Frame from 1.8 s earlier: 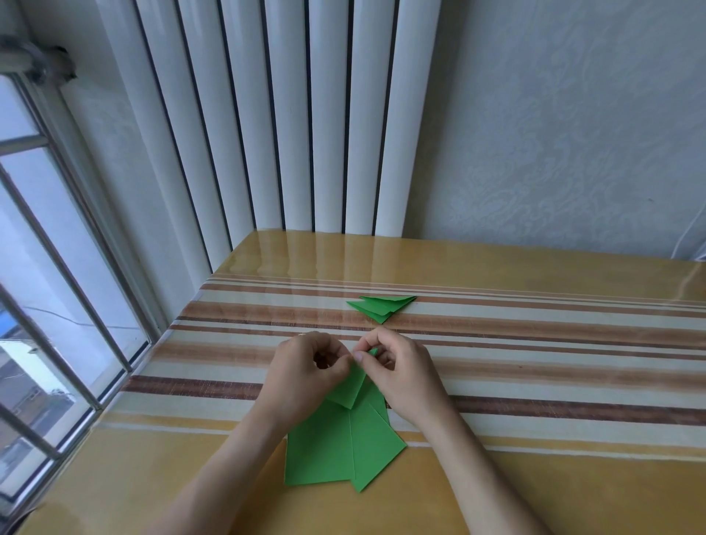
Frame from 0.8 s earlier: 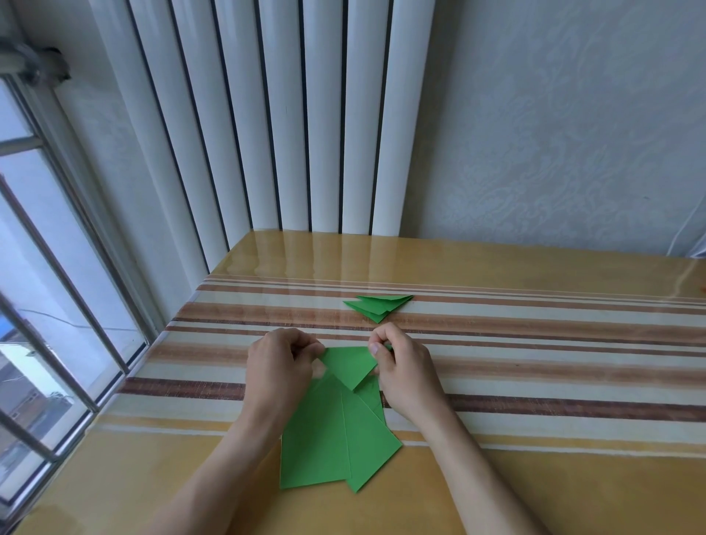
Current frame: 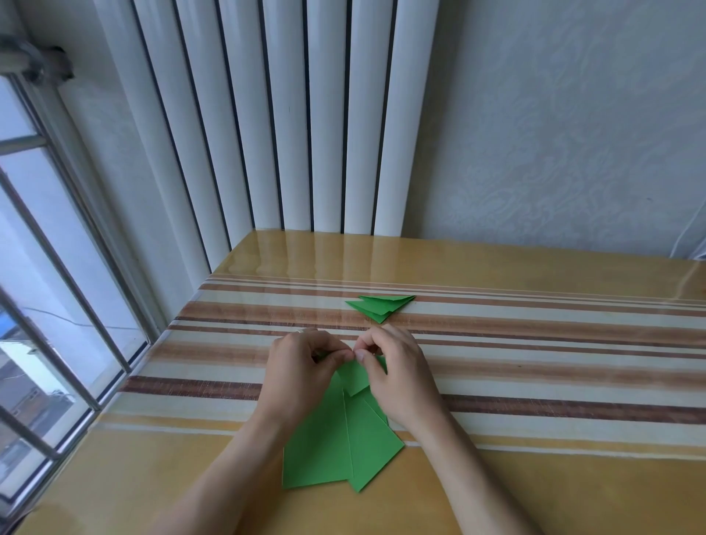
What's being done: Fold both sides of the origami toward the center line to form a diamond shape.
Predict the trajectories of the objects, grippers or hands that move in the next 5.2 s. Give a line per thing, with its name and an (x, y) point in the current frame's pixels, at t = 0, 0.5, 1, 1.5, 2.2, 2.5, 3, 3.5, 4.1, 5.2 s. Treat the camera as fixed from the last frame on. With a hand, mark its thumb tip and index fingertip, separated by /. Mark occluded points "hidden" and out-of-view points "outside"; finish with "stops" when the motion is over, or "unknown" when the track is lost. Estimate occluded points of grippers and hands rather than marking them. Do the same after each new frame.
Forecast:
green folded paper triangle: (355, 374) (348, 363) (356, 346) (360, 394) (350, 383) (344, 365) (359, 342) (348, 332) (355, 334) (379, 341)
left hand: (349, 353)/(349, 355) (331, 348)/(335, 347) (334, 336)/(332, 349) (343, 339)/(345, 345) (329, 327)/(330, 346) (313, 321)/(319, 336) (347, 352)/(349, 366) (328, 333)/(326, 349) (330, 336)/(332, 346) (339, 349)/(344, 358)
right hand: (360, 350)/(359, 356) (377, 342)/(376, 349) (376, 332)/(374, 337) (355, 346)/(353, 354) (355, 346)/(355, 358) (364, 342)/(362, 353) (381, 330)/(377, 336) (369, 344)/(367, 343) (378, 343)/(375, 362) (354, 345)/(358, 349)

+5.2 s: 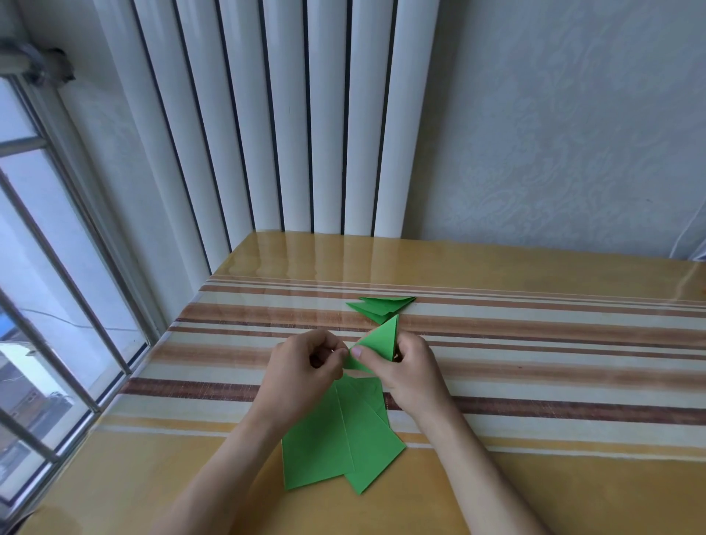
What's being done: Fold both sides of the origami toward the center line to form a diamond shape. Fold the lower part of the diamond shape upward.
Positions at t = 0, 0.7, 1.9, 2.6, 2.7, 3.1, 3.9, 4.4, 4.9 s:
green folded paper triangle: (379, 342) (379, 360) (350, 386) (365, 337) (360, 339) (366, 334) (406, 310) stops
left hand: (340, 351)/(345, 360) (347, 356)/(350, 368) (345, 339)/(335, 356) (354, 357)/(351, 377) (347, 354)/(343, 373) (335, 340)/(337, 358) (331, 348)/(338, 357) (318, 339)/(323, 349) (306, 330)/(320, 342)
right hand: (355, 346)/(358, 351) (398, 319)/(392, 345) (350, 347)/(349, 358) (385, 334)/(381, 339) (378, 343)/(375, 341) (390, 344)/(389, 339) (390, 327)/(395, 301) (327, 389)/(332, 361) (324, 420)/(326, 370)

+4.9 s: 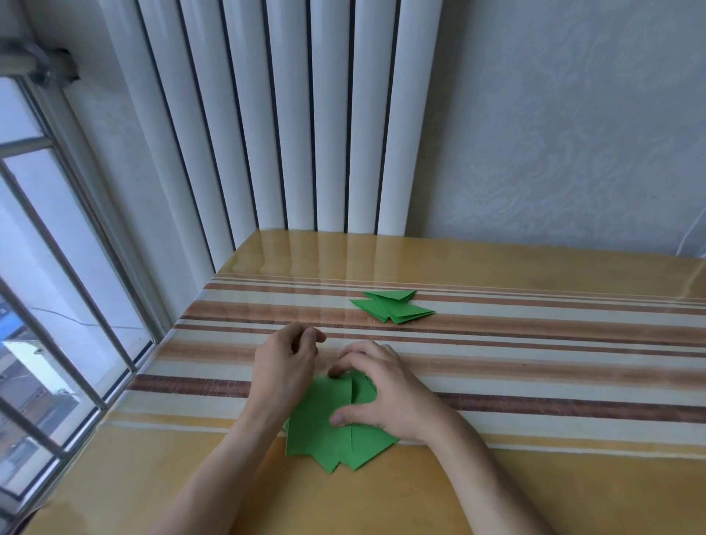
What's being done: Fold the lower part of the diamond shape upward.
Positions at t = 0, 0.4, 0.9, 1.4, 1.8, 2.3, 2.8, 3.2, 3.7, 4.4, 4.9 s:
green rectangular paper sheet: (321, 417) (331, 395) (336, 382) (345, 370) (362, 367) (362, 362) (345, 338) (359, 341) (355, 359) (343, 381) (343, 393)
left hand: (310, 327)/(324, 339) (317, 338)/(335, 343) (326, 362)/(332, 345) (332, 336)/(329, 334) (333, 335)/(340, 347) (333, 333)/(337, 351) (322, 332)/(323, 333) (323, 322)/(335, 336) (327, 329)/(323, 333) (336, 329)/(333, 346) (352, 346)/(353, 358)
right hand: (328, 417)/(330, 367) (333, 395)/(338, 348) (339, 383)/(348, 331) (362, 344)/(366, 349) (378, 328)/(374, 341) (371, 327)/(372, 350) (354, 350)/(352, 333) (369, 331)/(371, 352) (366, 342)/(373, 339) (353, 362)/(355, 355) (368, 354)/(351, 343)

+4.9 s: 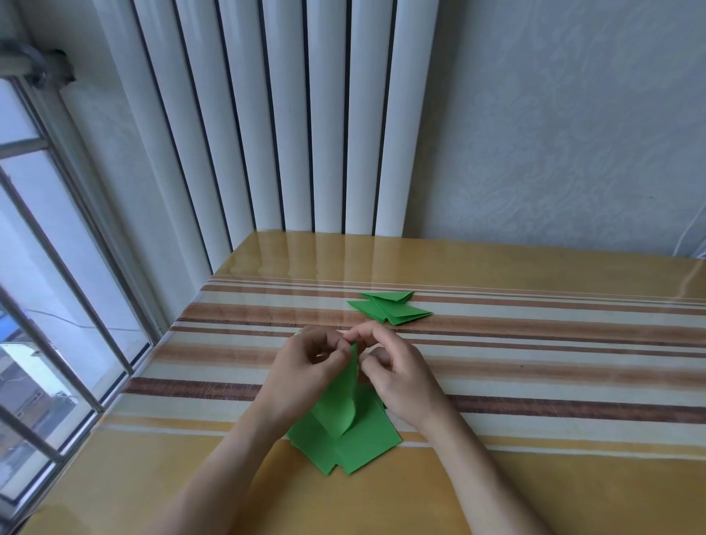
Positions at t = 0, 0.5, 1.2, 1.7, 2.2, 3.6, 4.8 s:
green rectangular paper sheet: (340, 395) (337, 347) (338, 366) (339, 365) (338, 357) (359, 371) (354, 385)
left hand: (348, 348)/(350, 360) (350, 348)/(346, 354) (330, 337)/(358, 334) (327, 346)/(349, 340) (339, 341)/(345, 334) (344, 349)/(348, 350) (340, 335)/(343, 342)
right hand: (365, 355)/(347, 345) (370, 338)/(367, 338) (363, 351)/(367, 363) (358, 351)/(363, 360) (357, 343)/(366, 326) (352, 347)/(347, 352) (337, 369)/(345, 376)

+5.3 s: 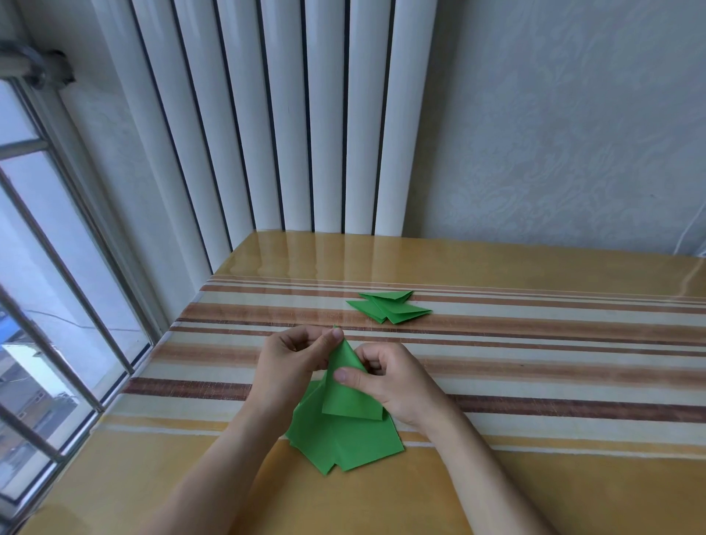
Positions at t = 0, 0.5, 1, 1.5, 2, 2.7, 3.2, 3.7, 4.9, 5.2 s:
green rectangular paper sheet: (351, 387) (351, 387) (363, 364) (362, 372) (366, 387) (361, 375) (357, 374) (354, 363) (342, 350) (331, 376)
left hand: (338, 333)/(337, 344) (336, 331)/(335, 346) (345, 348)/(351, 350) (349, 348)/(353, 355) (360, 358)/(360, 365) (349, 352)/(352, 359) (347, 348)/(350, 353) (340, 343)/(343, 347) (328, 334)/(330, 342) (325, 326)/(323, 335)
right hand: (334, 370)/(340, 376) (335, 368)/(339, 374) (354, 344)/(352, 349) (358, 341)/(353, 349) (374, 329)/(375, 336) (357, 339)/(359, 346) (362, 338)/(357, 346) (362, 339)/(359, 347) (356, 348)/(356, 356) (348, 366)/(351, 375)

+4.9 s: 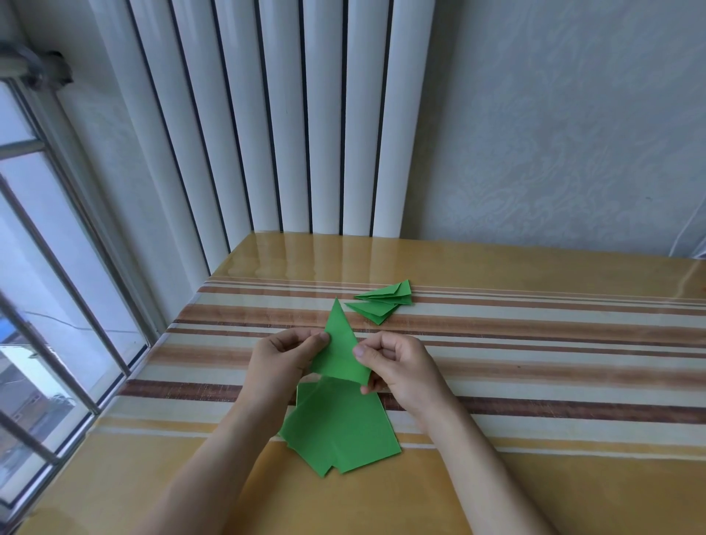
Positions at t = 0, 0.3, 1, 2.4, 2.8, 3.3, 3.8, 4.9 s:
green rectangular paper sheet: (340, 352) (329, 377) (350, 384) (365, 367) (363, 367) (362, 368) (351, 387) (343, 393)
left hand: (326, 336)/(327, 344) (322, 328)/(321, 337) (342, 338)/(341, 344) (345, 353)/(346, 348) (344, 353)/(346, 352) (341, 349)/(345, 354) (341, 341)/(344, 345) (327, 328)/(328, 341)
right hand: (354, 350)/(353, 358) (345, 367)/(349, 377) (338, 355)/(346, 382) (359, 345)/(354, 347) (356, 346)/(351, 348) (353, 346)/(350, 349) (335, 367)/(339, 375) (327, 373)/(329, 378)

